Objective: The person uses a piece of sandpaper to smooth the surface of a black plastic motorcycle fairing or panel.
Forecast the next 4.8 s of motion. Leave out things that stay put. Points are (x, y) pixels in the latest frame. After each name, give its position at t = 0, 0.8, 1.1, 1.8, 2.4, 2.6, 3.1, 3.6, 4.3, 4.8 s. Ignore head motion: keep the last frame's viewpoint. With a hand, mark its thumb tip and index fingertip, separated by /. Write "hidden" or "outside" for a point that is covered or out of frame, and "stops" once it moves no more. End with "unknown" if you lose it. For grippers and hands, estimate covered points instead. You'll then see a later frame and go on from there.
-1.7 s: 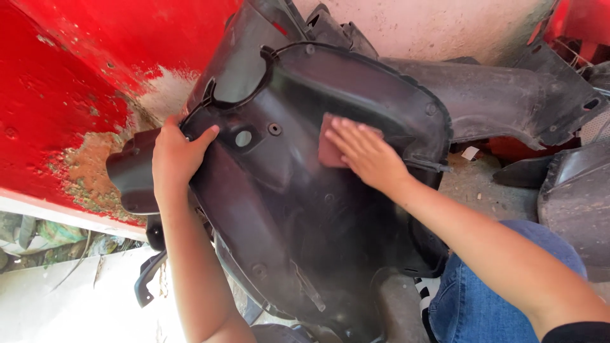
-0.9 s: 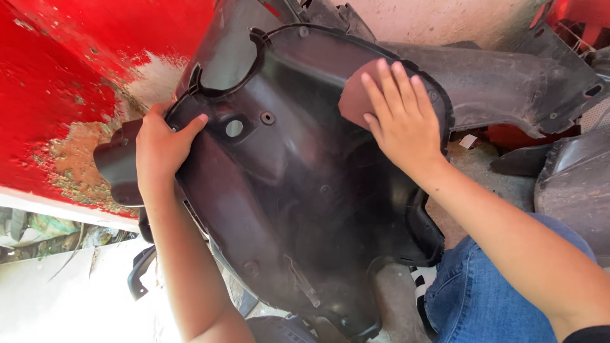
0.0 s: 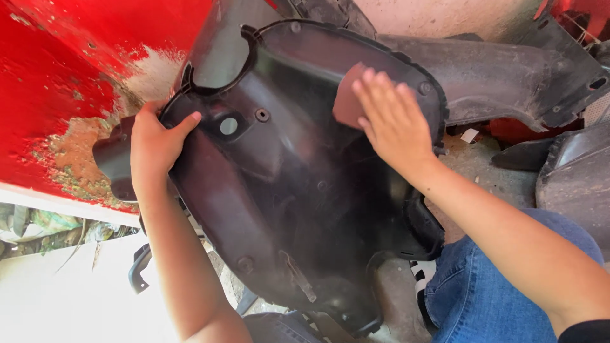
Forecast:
reddish-brown sandpaper piece: (362, 97) (310, 150) (269, 172) (237, 178) (296, 128) (257, 166) (297, 145) (308, 122) (307, 72) (310, 115)
left hand: (196, 117)/(169, 104) (201, 119)/(178, 104) (205, 119)/(179, 102) (203, 118)/(181, 101) (203, 116)/(178, 98) (204, 117)/(180, 97) (201, 114)/(178, 96) (201, 110)/(178, 93) (207, 111)/(184, 91) (202, 113)/(179, 94)
right hand: (363, 119)/(361, 81) (301, 173)/(308, 133) (270, 193)/(271, 155) (247, 199)/(241, 159) (290, 152)/(298, 109) (256, 184)/(257, 147) (296, 171)/(293, 126) (306, 148)/(306, 105) (295, 105)/(299, 59) (308, 146)/(302, 106)

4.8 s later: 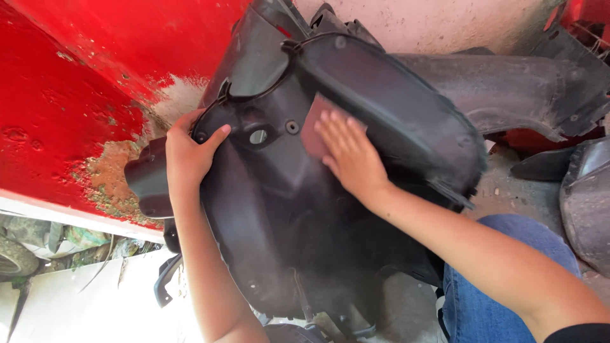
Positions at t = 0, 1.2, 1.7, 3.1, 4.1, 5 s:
black plastic motorcycle fairing panel: (325, 185) (320, 184) (319, 184) (318, 187) (318, 192) (282, 148)
reddish-brown sandpaper piece: (329, 128) (362, 101) (365, 107) (373, 135) (397, 146) (345, 45)
left hand: (227, 129)/(205, 112) (219, 132)/(198, 116) (219, 131)/(196, 116) (195, 133)/(179, 127) (270, 313)/(274, 273) (140, 180)/(148, 160)
right hand: (327, 158)/(321, 119) (355, 137)/(348, 97) (359, 139)/(358, 99) (378, 151)/(425, 70) (402, 160)/(436, 128) (345, 61)/(376, 23)

